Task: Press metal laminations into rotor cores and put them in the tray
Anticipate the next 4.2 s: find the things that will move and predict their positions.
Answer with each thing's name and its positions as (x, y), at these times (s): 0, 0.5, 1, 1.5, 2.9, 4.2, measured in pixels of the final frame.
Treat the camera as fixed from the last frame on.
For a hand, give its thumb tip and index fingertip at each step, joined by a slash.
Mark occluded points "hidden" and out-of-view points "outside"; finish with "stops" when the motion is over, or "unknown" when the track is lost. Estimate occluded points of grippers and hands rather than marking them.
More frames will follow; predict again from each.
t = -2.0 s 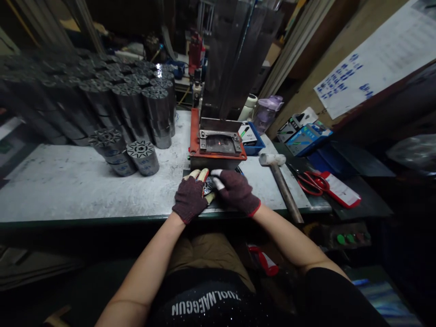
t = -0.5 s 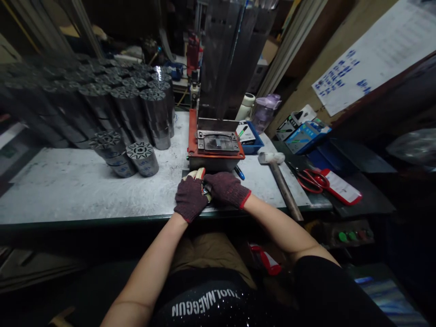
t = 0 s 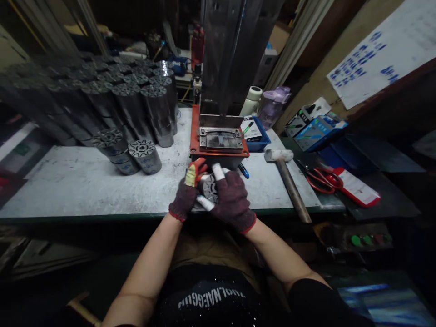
slotted round metal rotor core: (208, 189) (211, 190) (90, 193) (78, 190) stops
slotted round metal rotor core: (109, 140) (109, 140) (109, 140) (109, 140) (208, 186) (208, 186)
left hand: (189, 166)/(202, 161) (223, 195)/(210, 170) (112, 187)/(82, 175) unknown
right hand: (198, 197)/(209, 170) (230, 170)/(223, 166) (217, 179)/(213, 174) (214, 181)/(211, 175) (215, 181)/(212, 175) (212, 182)/(212, 176)

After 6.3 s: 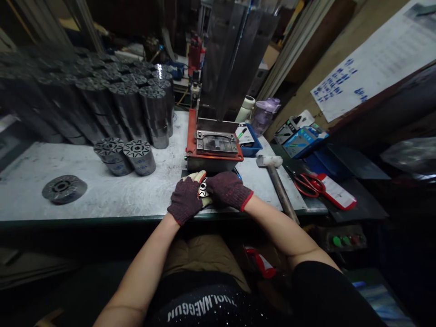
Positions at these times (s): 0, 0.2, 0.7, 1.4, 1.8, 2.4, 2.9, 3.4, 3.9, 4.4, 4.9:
right hand: (208, 186)/(208, 185) (211, 183)/(213, 183) (209, 152)/(212, 142) (212, 176)/(209, 173) (207, 192)/(202, 185) (211, 152)/(211, 147) (209, 187)/(207, 183) (207, 152)/(210, 140) (207, 191)/(207, 187) (210, 157)/(214, 144) (213, 177)/(210, 171)

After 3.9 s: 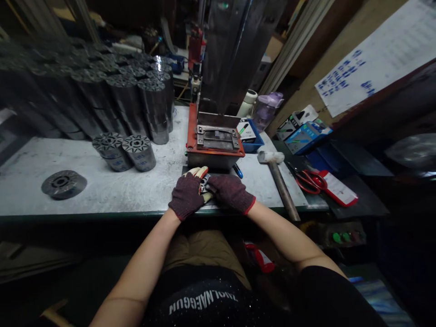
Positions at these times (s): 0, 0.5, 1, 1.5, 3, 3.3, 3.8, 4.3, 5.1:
right hand: (208, 187)/(208, 183) (211, 152)/(215, 139) (214, 173)/(211, 167) (211, 167)/(213, 158) (209, 149)/(213, 135) (214, 150)/(213, 147) (209, 183)/(205, 177) (211, 147)/(213, 134) (205, 181)/(205, 178)

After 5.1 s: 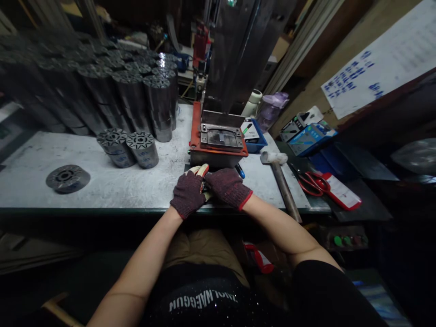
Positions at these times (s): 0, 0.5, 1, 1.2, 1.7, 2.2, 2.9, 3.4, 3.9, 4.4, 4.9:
left hand: (209, 192)/(208, 166) (214, 190)/(214, 171) (214, 191)/(210, 166) (215, 191)/(209, 166) (216, 190)/(209, 166) (215, 191)/(209, 167) (213, 190)/(217, 174) (213, 191)/(210, 167) stops
right hand: (208, 179)/(207, 176) (213, 144)/(215, 133) (213, 185)/(210, 178) (210, 178)/(208, 172) (218, 179)/(214, 177) (214, 184)/(212, 180) (213, 144)/(215, 134) (212, 187)/(208, 182) (216, 147)/(219, 133) (215, 176)/(212, 171) (212, 167)/(214, 158)

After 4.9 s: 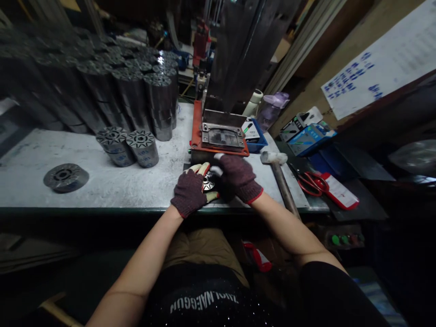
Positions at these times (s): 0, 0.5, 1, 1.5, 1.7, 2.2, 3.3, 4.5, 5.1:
left hand: (214, 192)/(208, 165) (214, 190)/(209, 165) (212, 190)/(210, 164) (216, 190)/(212, 167) (216, 190)/(210, 165) (216, 189)/(209, 166) (213, 190)/(216, 173) (215, 192)/(209, 165) (211, 191)/(209, 166)
right hand: (212, 166)/(214, 157) (215, 160)/(214, 156) (209, 173)/(208, 170) (218, 147)/(217, 143) (215, 177)/(212, 171) (217, 179)/(213, 176) (215, 144)/(217, 136) (218, 146)/(217, 143) (209, 179)/(208, 170)

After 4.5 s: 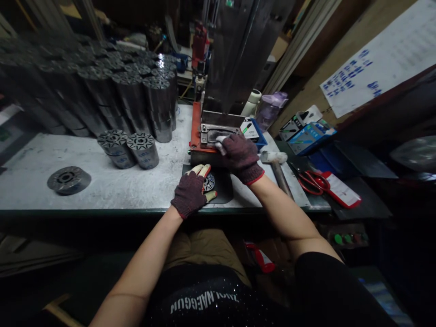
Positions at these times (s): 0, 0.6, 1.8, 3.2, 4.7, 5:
right hand: (218, 147)/(217, 144) (210, 179)/(208, 171) (210, 166)/(212, 161) (209, 176)/(208, 173) (212, 189)/(207, 183) (209, 176)/(208, 167)

